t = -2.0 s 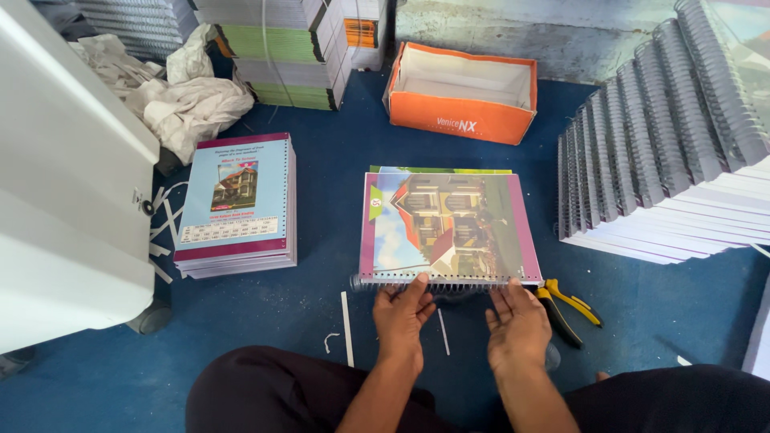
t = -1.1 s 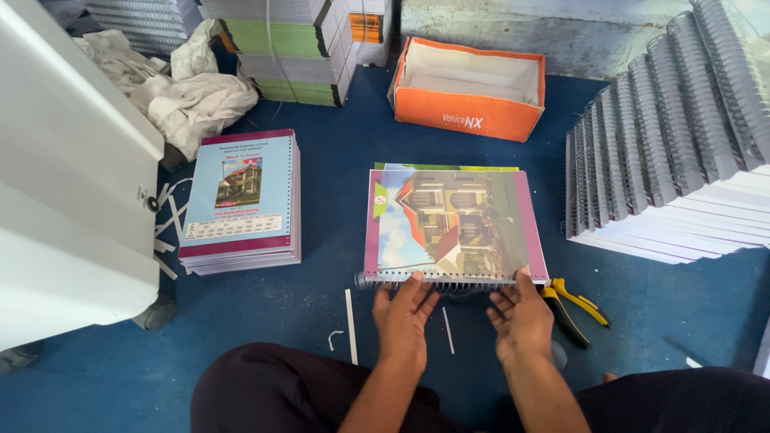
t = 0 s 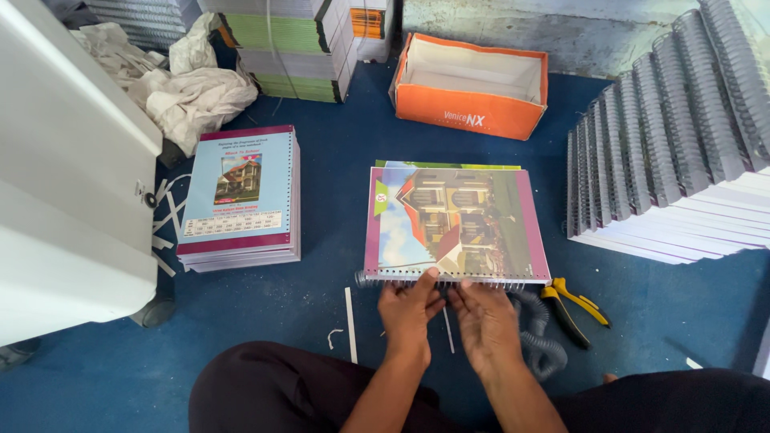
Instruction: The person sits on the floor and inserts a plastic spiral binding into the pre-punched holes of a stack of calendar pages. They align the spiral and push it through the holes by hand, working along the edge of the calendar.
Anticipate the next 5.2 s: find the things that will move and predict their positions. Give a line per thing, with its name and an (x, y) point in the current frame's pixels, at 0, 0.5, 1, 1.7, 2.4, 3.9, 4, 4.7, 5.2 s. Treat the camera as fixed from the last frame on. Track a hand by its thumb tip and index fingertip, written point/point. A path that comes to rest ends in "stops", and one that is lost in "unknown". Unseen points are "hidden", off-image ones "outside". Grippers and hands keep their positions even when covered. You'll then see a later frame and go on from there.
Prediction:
left hand: (433, 273)/(418, 270) (393, 275)/(394, 275) (391, 275)/(389, 272) (376, 273)/(385, 273) (422, 276)/(413, 282) (392, 265)/(394, 282) (390, 265)/(394, 281) (389, 268)/(397, 267) (401, 264)/(400, 276)
right hand: (470, 279)/(475, 269) (480, 276)/(474, 273) (499, 267)/(483, 277) (481, 275)/(473, 275) (495, 276)/(489, 275) (530, 269)/(519, 277) (531, 274)/(517, 283) (529, 268)/(514, 272) (493, 283)/(497, 269)

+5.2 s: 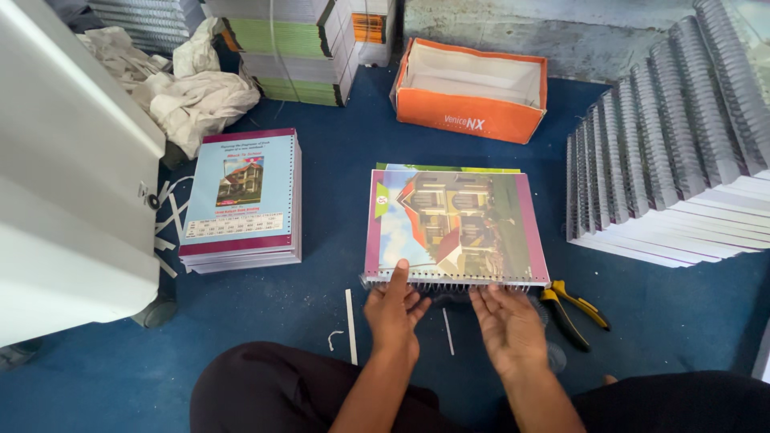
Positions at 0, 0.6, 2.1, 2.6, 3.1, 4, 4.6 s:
left hand: (403, 265)/(401, 277) (427, 270)/(426, 281) (373, 268)/(388, 271) (393, 264)/(399, 276) (438, 273)/(435, 286) (430, 288)/(432, 292) (417, 285)/(411, 276)
right hand: (493, 285)/(498, 271) (473, 284)/(480, 270) (497, 275)/(502, 282) (502, 280)/(499, 280) (535, 292)/(534, 287) (525, 277)/(515, 288) (543, 277)/(521, 284)

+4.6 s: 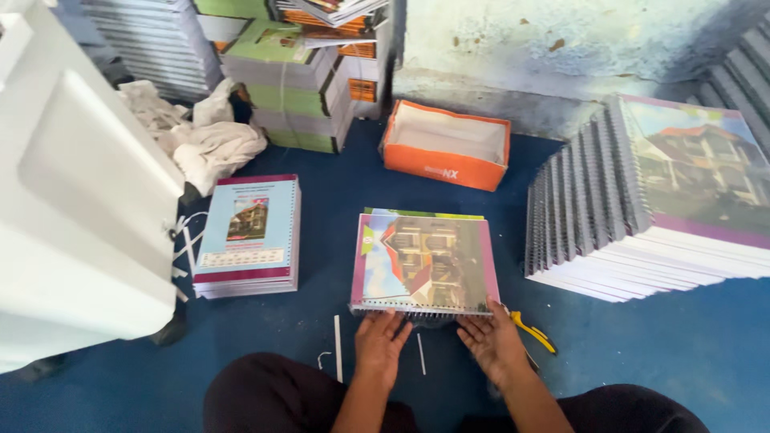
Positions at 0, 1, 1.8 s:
left hand: (388, 312)/(385, 303) (412, 309)/(409, 311) (370, 292)/(373, 297)
right hand: (491, 303)/(475, 308) (471, 306)/(469, 291) (469, 299)/(469, 305)

